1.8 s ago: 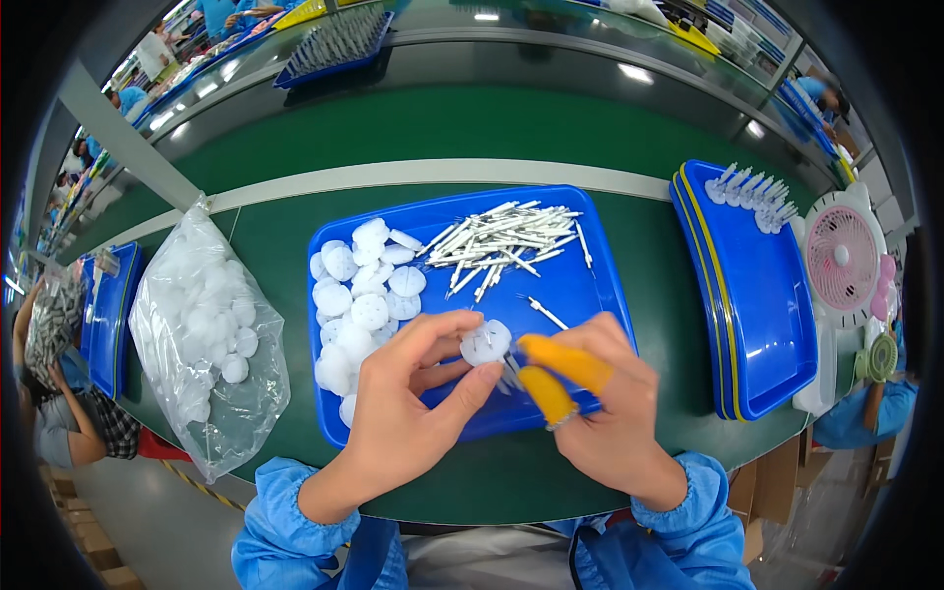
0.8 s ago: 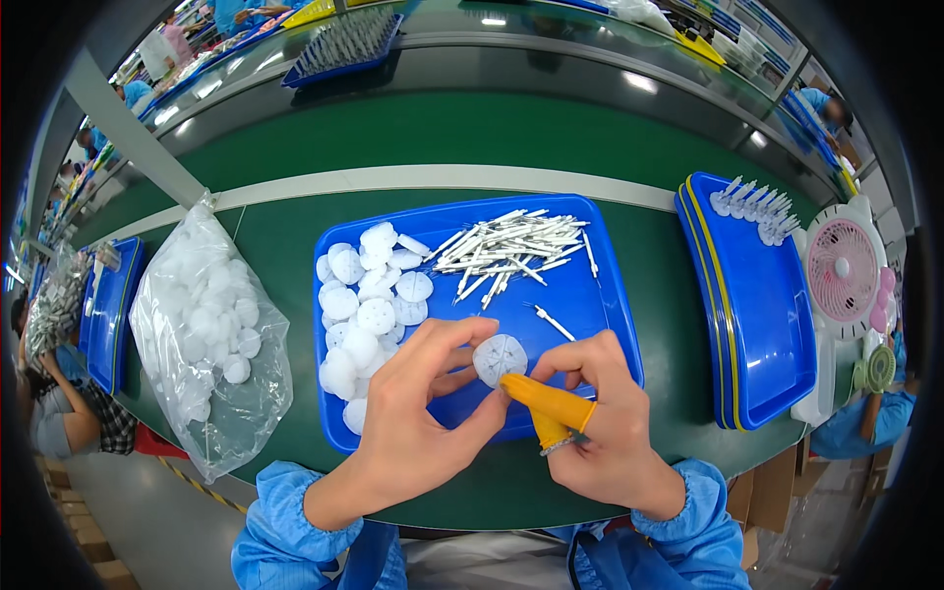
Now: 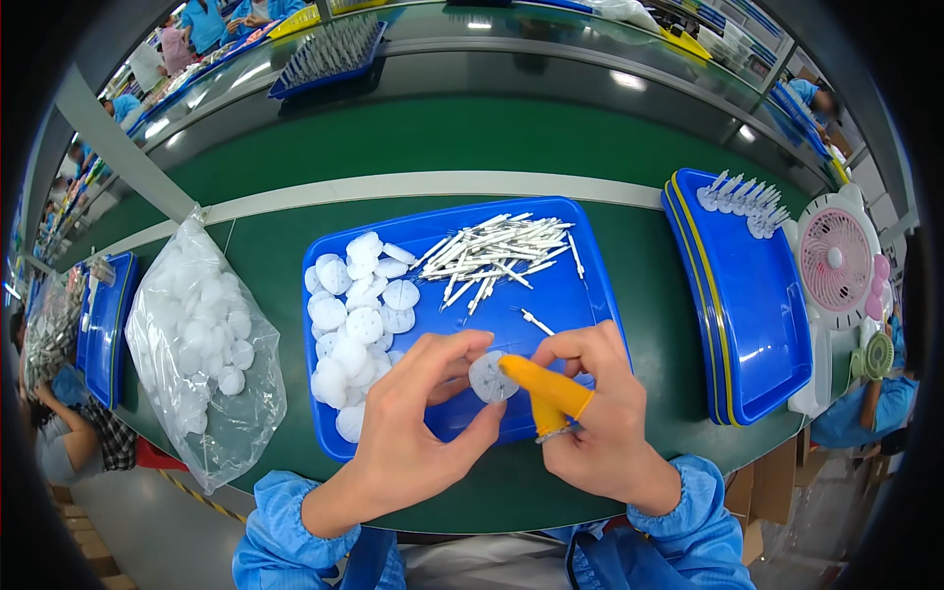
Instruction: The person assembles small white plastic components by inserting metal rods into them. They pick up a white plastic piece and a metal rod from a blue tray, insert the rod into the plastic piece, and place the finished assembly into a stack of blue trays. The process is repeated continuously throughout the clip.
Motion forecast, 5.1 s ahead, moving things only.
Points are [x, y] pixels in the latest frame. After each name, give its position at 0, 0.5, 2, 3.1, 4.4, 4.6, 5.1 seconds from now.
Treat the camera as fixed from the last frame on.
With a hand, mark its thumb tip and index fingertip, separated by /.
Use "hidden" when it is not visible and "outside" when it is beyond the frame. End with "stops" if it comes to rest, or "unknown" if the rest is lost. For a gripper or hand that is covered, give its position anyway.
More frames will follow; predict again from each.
white plastic disc with rods: [494, 376] [493, 377] [498, 385] [496, 380] [505, 376] [525, 369] [525, 371]
left hand: [492, 409]/[488, 338] [493, 414]/[490, 338] [497, 418]/[496, 341] [491, 417]/[488, 336] [504, 411]/[490, 323] [469, 371]/[449, 296] [380, 312]/[379, 293]
right hand: [551, 415]/[517, 374] [552, 414]/[511, 376] [555, 413]/[506, 377] [543, 436]/[506, 403] [532, 401]/[529, 367] [538, 382]/[552, 354] [535, 407]/[547, 362]

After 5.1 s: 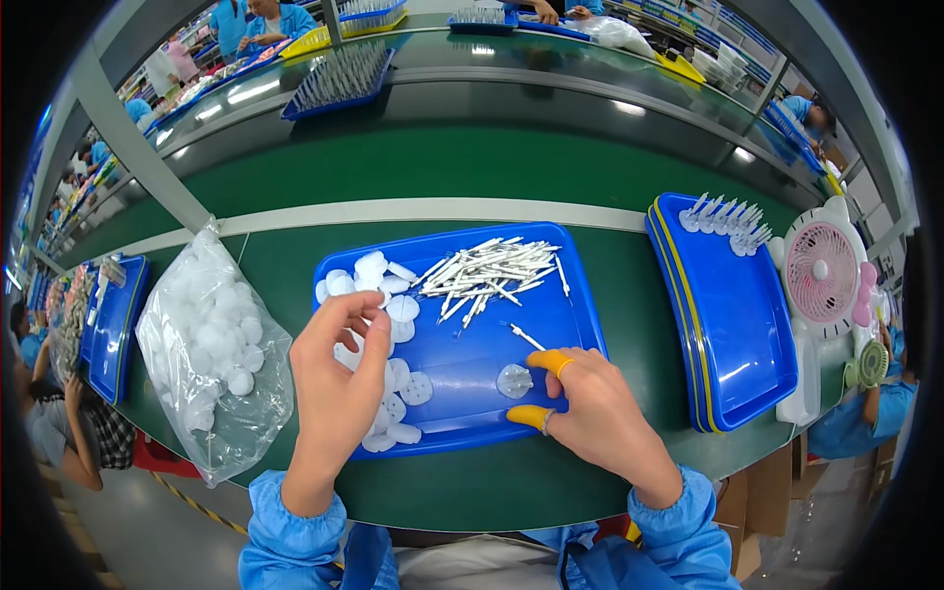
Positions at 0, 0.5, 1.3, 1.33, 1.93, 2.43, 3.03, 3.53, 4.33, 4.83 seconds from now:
white plastic disc with rods: [515, 381] [516, 381] [728, 257] [725, 255] [725, 244] stops
white plastic disc: hidden hidden [445, 363] [445, 364] [441, 353] [468, 365] [463, 365] [466, 381] [455, 362] [458, 362]
thin white metal-tipped rod: [528, 338] [528, 338] [528, 338] [528, 338] [526, 338] [488, 380] [493, 375] [482, 387] [482, 388] [482, 398]
thin white metal-tipped rod: hidden hidden hidden hidden hidden hidden hidden hidden [521, 332] [490, 389]
left hand: [385, 321]/[385, 305] [414, 409]/[427, 377] [442, 367]/[450, 347] [444, 367]/[451, 345] [439, 356]/[434, 347] [469, 375]/[473, 362] [460, 381]/[456, 366] [464, 397]/[463, 377] [452, 371]/[453, 358] [453, 374]/[457, 360]
right hand: [524, 414]/[536, 373] [517, 403]/[525, 374] [744, 256]/[743, 246] [744, 251]/[743, 240] [551, 357]/[548, 335] [510, 409]/[490, 370] [516, 413]/[504, 383] [506, 418]/[484, 386] [537, 355]/[531, 333] [521, 421]/[494, 382]

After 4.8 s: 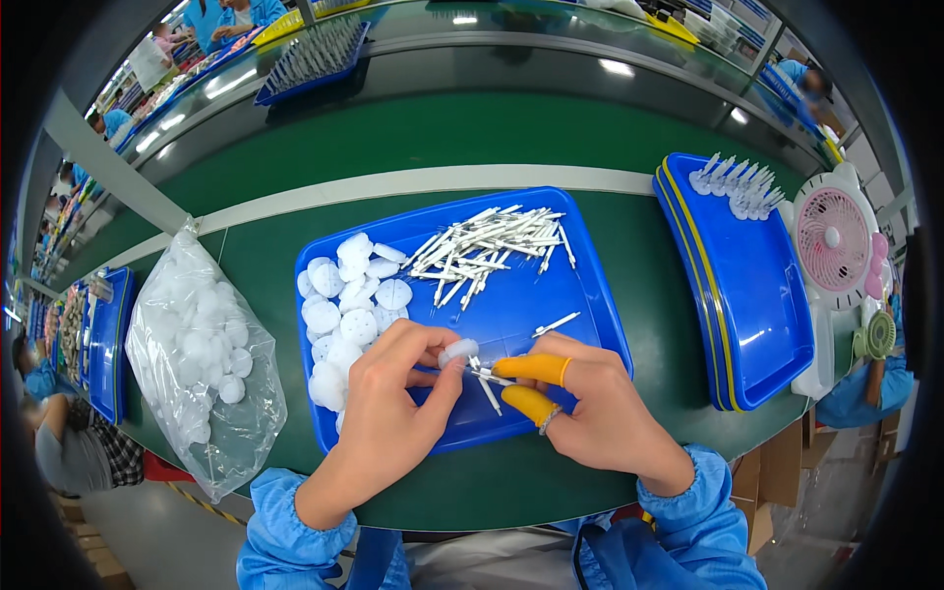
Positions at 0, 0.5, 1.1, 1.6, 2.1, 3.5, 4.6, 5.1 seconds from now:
thin white metal-tipped rod: [556, 324] [556, 324] [556, 324] [556, 324] [556, 324] [488, 366] hidden hidden
thin white metal-tipped rod: hidden [530, 330] [530, 330] [530, 330] [530, 330] [530, 330] [520, 340] [489, 380]
left hand: [454, 364]/[457, 349] [462, 374]/[453, 358] [451, 371]/[445, 358] [467, 381]/[461, 365] [467, 382]/[463, 363] [463, 375]/[448, 363] [453, 369]/[449, 353] [460, 377]/[458, 360]
right hand: [532, 412]/[500, 371] [539, 407]/[507, 362] [538, 403]/[504, 365] [516, 415]/[500, 386] [511, 403]/[492, 385] [524, 409]/[504, 376] [555, 354]/[532, 332] [536, 416]/[505, 384]

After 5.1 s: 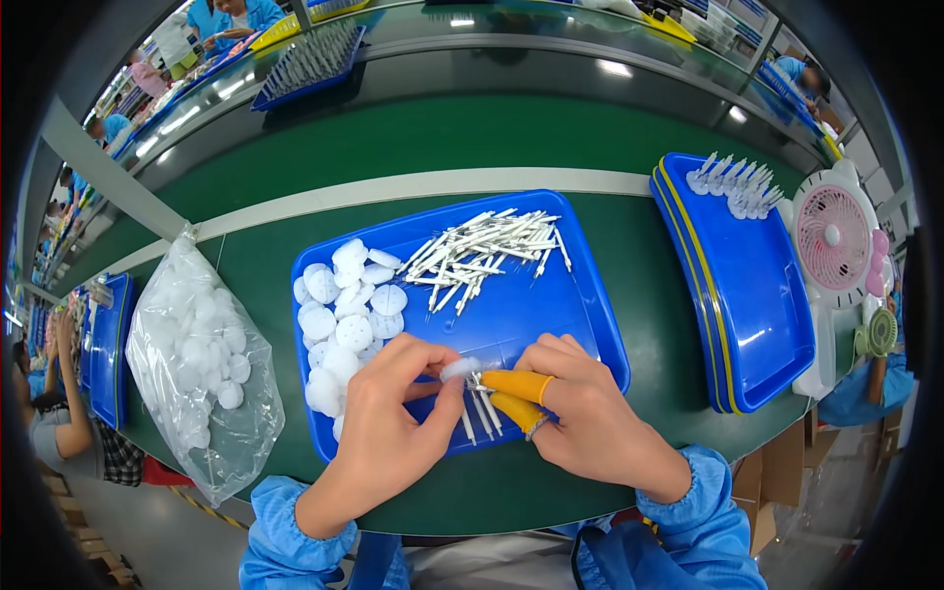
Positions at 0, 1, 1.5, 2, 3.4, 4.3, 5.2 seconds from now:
white plastic disc: [460, 369] [469, 359] [469, 369] [471, 368] [487, 388] stops
left hand: [457, 382]/[454, 365] [468, 387]/[456, 360] [477, 400]/[461, 337] [478, 400]/[457, 334] [486, 419]/[477, 346] stops
right hand: [533, 420]/[502, 388] [509, 409]/[490, 382] [532, 414]/[484, 373] [537, 432]/[495, 395] [540, 416]/[501, 380] [547, 424]/[497, 381] [541, 428]/[497, 388]

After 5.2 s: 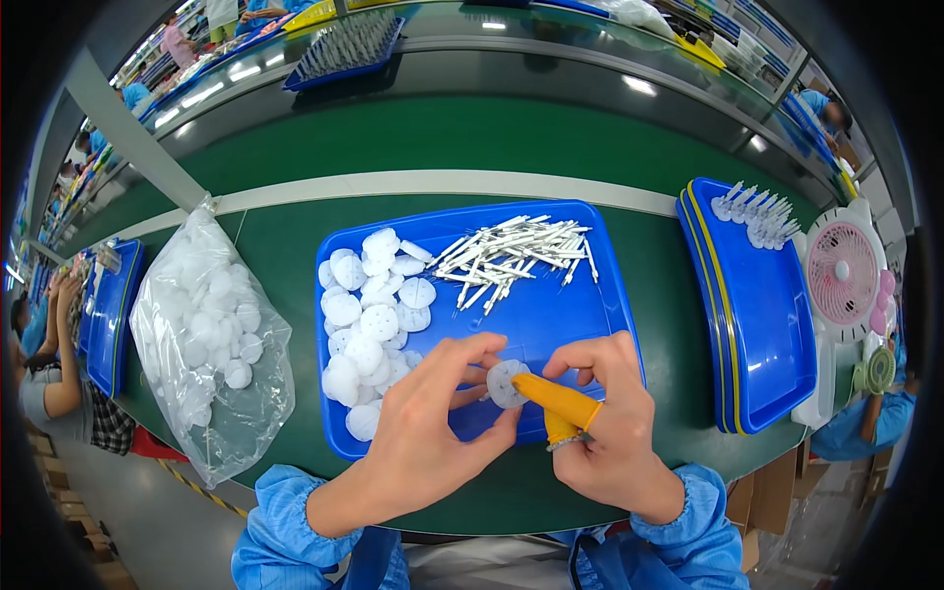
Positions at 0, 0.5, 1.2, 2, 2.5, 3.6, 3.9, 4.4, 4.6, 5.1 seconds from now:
white plastic disc: [507, 383] [522, 386] [689, 317] hidden hidden hidden hidden hidden hidden hidden
thin white metal-tipped rod: hidden hidden hidden hidden hidden [520, 375] [507, 383] [505, 392] [506, 389] [515, 406]
thin white metal-tipped rod: hidden hidden hidden hidden hidden [536, 330] [536, 330] [536, 330] [533, 334] [512, 385]
left hand: [509, 416]/[503, 342] [518, 417]/[509, 332] [388, 273]/[396, 249] [396, 361]/[409, 332] [417, 379]/[427, 356] [484, 382]/[479, 364] [489, 386]/[485, 370] [473, 382]/[476, 359] [470, 369]/[474, 356] [483, 382]/[484, 364]
right hand: [558, 432]/[522, 389] [546, 413]/[542, 386] [712, 310]/[713, 291] [573, 312]/[575, 293] [504, 313]/[498, 302] [551, 417]/[526, 371] [531, 426]/[515, 389] [537, 398]/[525, 381] [553, 350]/[551, 346] [549, 420]/[519, 381]

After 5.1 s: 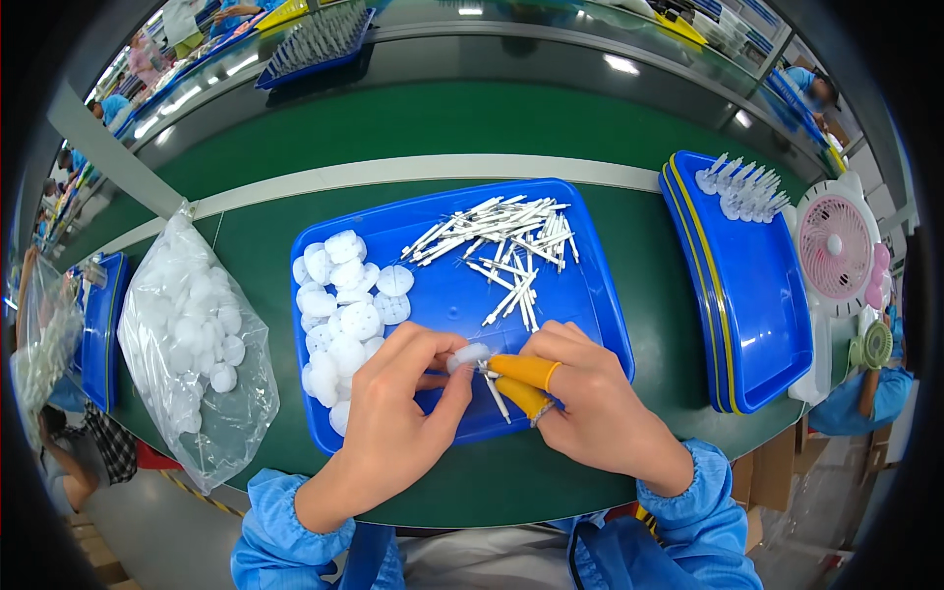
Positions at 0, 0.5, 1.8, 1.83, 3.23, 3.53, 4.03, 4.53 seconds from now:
white plastic disc: [468, 355] [469, 360] [457, 350] [458, 349] [479, 361] [441, 336] [456, 354] [461, 351]
thin white metal-tipped rod: hidden hidden hidden hidden [520, 334] [525, 336] [493, 366] [488, 355]
left hand: [463, 371]/[463, 353] [471, 378]/[462, 360] [457, 365]/[455, 346] [456, 363]/[455, 344] [475, 386]/[468, 361] [436, 347]/[435, 332] [452, 368]/[448, 348] [460, 371]/[451, 353]
right hand: [534, 407]/[500, 369] [518, 412]/[497, 378] [539, 376]/[509, 337] [539, 372]/[510, 333] [504, 391]/[488, 368] [565, 350]/[547, 329] [532, 405]/[497, 366] [530, 401]/[508, 367]

